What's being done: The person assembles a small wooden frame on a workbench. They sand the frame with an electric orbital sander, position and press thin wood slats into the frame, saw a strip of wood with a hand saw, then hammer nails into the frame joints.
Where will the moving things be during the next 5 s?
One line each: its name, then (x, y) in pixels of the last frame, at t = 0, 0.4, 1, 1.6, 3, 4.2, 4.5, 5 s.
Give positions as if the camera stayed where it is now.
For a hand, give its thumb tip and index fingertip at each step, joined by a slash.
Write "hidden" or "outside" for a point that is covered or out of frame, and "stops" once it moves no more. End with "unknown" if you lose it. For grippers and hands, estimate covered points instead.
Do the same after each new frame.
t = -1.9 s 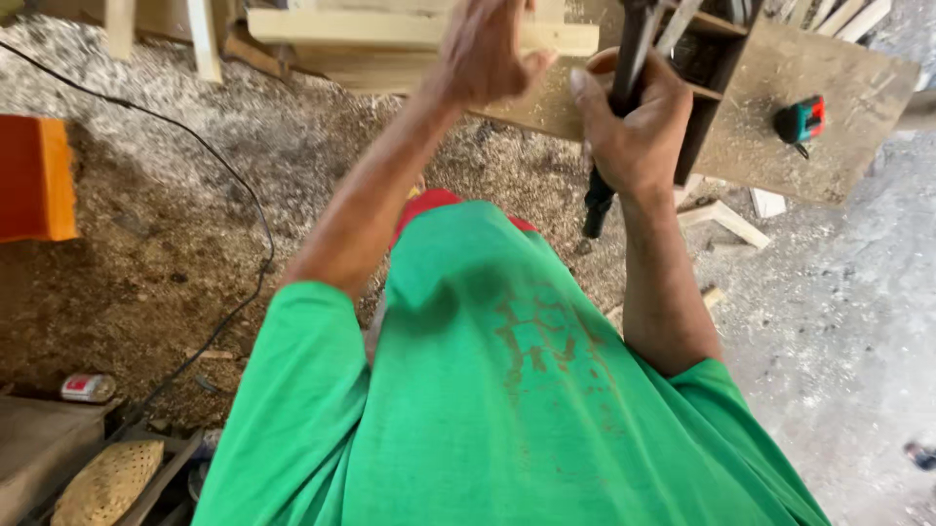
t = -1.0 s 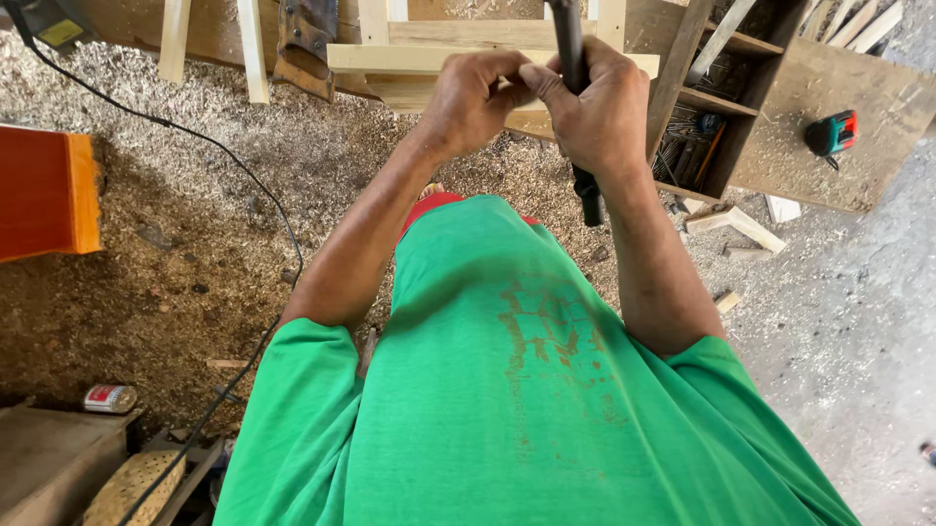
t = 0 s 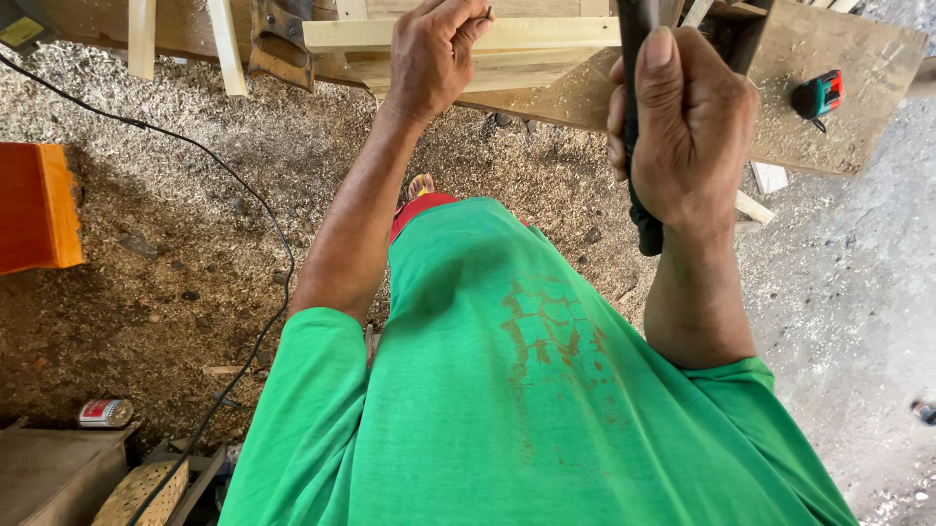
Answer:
claw hammer with black handle: (639, 73) (551, 81) (550, 80) (570, 84) (550, 83) (622, 65) (615, 75) (601, 76)
left hand: (486, 13)/(485, 14) (483, 16)/(487, 18) (484, 15)/(485, 21) (478, 19)/(479, 31) (482, 60)/(467, 14) stops
right hand: (666, 44)/(622, 97) (551, 59)/(558, 94) (554, 60)/(558, 89) (582, 79)/(579, 112) (556, 69)/(558, 108) (652, 88)/(637, 108) (590, 111)/(585, 109) (635, 116)/(600, 101)

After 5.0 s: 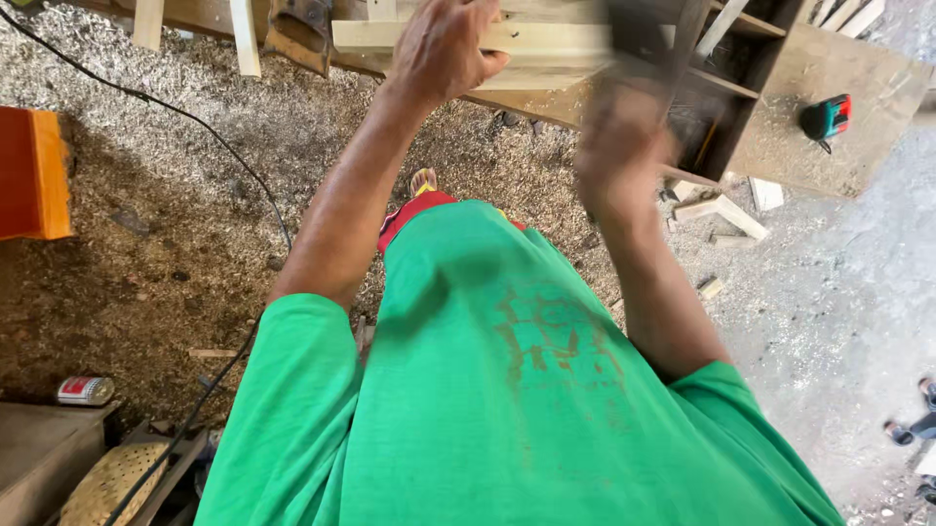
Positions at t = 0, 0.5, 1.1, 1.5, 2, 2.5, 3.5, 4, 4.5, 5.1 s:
claw hammer with black handle: (632, 85) (573, 74) (555, 86) (552, 90) (534, 87) (482, 107) (469, 80) (442, 88) (445, 90) (451, 87)
small metal nail: hidden hidden hidden hidden hidden (440, 106) (406, 25) hidden hidden (400, 36)
left hand: (505, 59)/(491, 18) (507, 62)/(490, 17) (500, 65)/(483, 26) (500, 59)/(490, 24) outside (412, 90)/(420, 75) (403, 20)/(407, 22) (406, 25)/(406, 26) (401, 31)/(402, 29) (401, 30)/(396, 28)
right hand: (665, 128)/(627, 110) (607, 85)/(609, 90) (568, 83)/(568, 110) (570, 78)/(568, 98) (497, 84)/(513, 99) (445, 108)/(450, 116) (477, 67)/(471, 110) (443, 74)/(460, 110) (448, 95)/(460, 112) (455, 88)/(470, 121)

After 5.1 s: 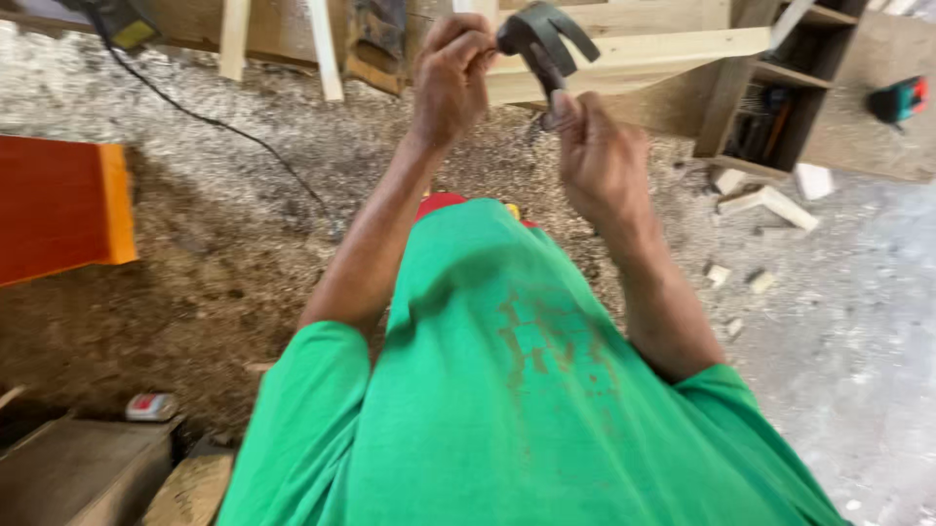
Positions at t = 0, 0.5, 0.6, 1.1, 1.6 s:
claw hammer with black handle: (556, 96) (564, 94) (573, 92) (798, 123) (720, 86)
left hand: (494, 46)/(491, 44) (487, 67)/(486, 35) stops
right hand: (563, 97)/(570, 127) (573, 97)/(579, 133) (580, 96)/(581, 132) (696, 127)/(658, 131) (679, 134)/(657, 142)

